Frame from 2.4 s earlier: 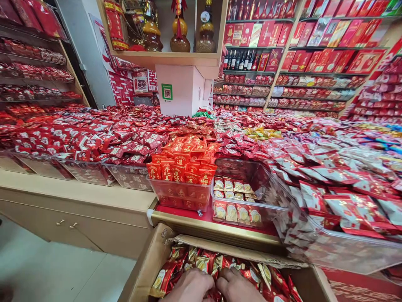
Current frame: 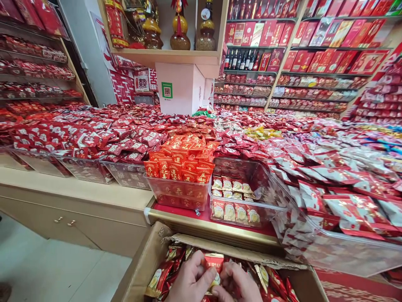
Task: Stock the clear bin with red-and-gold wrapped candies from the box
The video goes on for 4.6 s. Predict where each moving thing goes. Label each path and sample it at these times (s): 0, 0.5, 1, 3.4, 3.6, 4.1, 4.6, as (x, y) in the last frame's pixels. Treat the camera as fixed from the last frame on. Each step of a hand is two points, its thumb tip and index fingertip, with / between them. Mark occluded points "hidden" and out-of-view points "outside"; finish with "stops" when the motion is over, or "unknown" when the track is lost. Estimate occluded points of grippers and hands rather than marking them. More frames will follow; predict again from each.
red-and-gold wrapped candy: (214, 268) (211, 262) (245, 187) (250, 189) stops
red-and-gold wrapped candy: hidden hidden hidden (219, 284) (218, 275) (220, 269) (214, 269)
left hand: (217, 270)/(216, 269) (214, 263)/(215, 262) (208, 261)/(217, 280) (215, 269)/(213, 282) (213, 262)/(214, 278) (219, 267)/(218, 274) (215, 262)/(213, 273)

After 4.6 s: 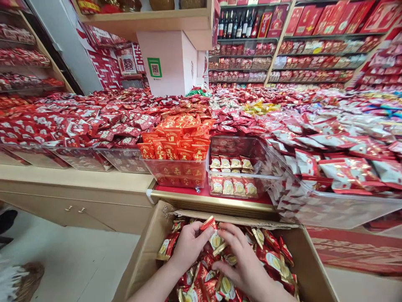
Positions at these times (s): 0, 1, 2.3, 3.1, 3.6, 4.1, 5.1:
left hand: (213, 229)/(212, 238) (216, 242)/(218, 247) (217, 250)/(222, 252) (216, 255)/(221, 255) (217, 254)/(221, 256) (217, 256)/(221, 258) (216, 258)/(221, 259)
right hand: (217, 257)/(215, 234) (228, 158)/(225, 158) (238, 173)/(237, 175) (239, 182)/(235, 176) (241, 187)/(242, 182) (235, 190)/(238, 183) (240, 176)/(239, 178)

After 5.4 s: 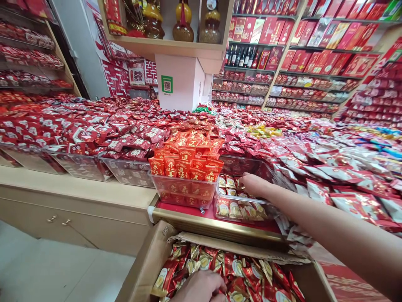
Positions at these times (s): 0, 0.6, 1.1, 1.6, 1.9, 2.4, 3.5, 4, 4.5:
right hand: (246, 187)/(241, 188) (249, 205)/(248, 203) (250, 218)/(251, 211) (252, 221)/(256, 216) (253, 222)/(259, 218) (267, 221)/(268, 214) (243, 212)/(249, 204) (255, 208)/(258, 203) (249, 192)/(247, 189)

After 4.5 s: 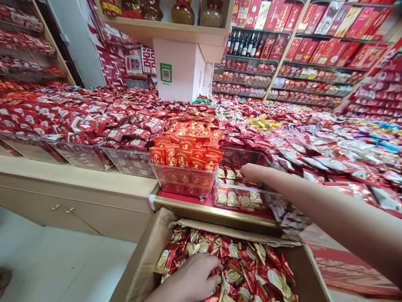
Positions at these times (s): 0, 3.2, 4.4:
left hand: (217, 277)/(220, 277) (224, 252)/(218, 238) (221, 254)/(219, 235)
right hand: (246, 182)/(245, 180) (223, 248)/(226, 256) (253, 240)/(247, 241)

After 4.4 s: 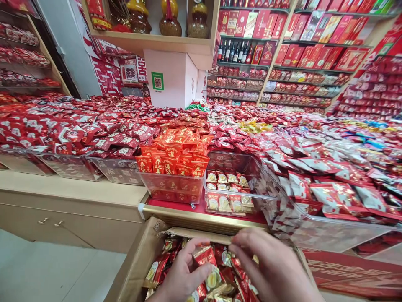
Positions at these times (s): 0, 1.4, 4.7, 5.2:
left hand: (210, 266)/(210, 245) (209, 273)/(213, 250) (205, 260)/(210, 243) (206, 266)/(214, 254)
right hand: (237, 251)/(232, 252) (229, 192)/(230, 187) (249, 198)/(247, 201) (246, 202)/(247, 199)

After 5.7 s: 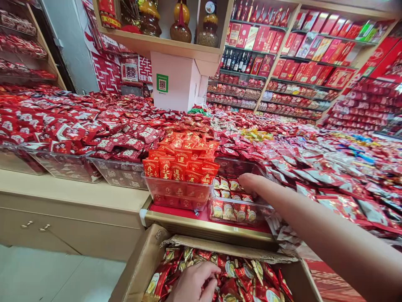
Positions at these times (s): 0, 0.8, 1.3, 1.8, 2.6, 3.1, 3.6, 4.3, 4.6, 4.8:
red-and-gold wrapped candy: hidden hidden hidden hidden hidden hidden (234, 289) (234, 254) (233, 256) (227, 260)
left hand: (212, 281)/(221, 276) (216, 287)/(225, 286) (217, 291)/(224, 289) (215, 288)/(222, 287) (211, 291)/(219, 286) (208, 287)/(215, 287) (232, 290)/(229, 275) (229, 250)/(224, 239) (230, 258)/(222, 240) (225, 254)/(217, 238)
right hand: (235, 192)/(238, 190) (246, 193)/(241, 185) (251, 202)/(249, 204) (236, 199)/(232, 199) (223, 197)/(223, 192) unknown

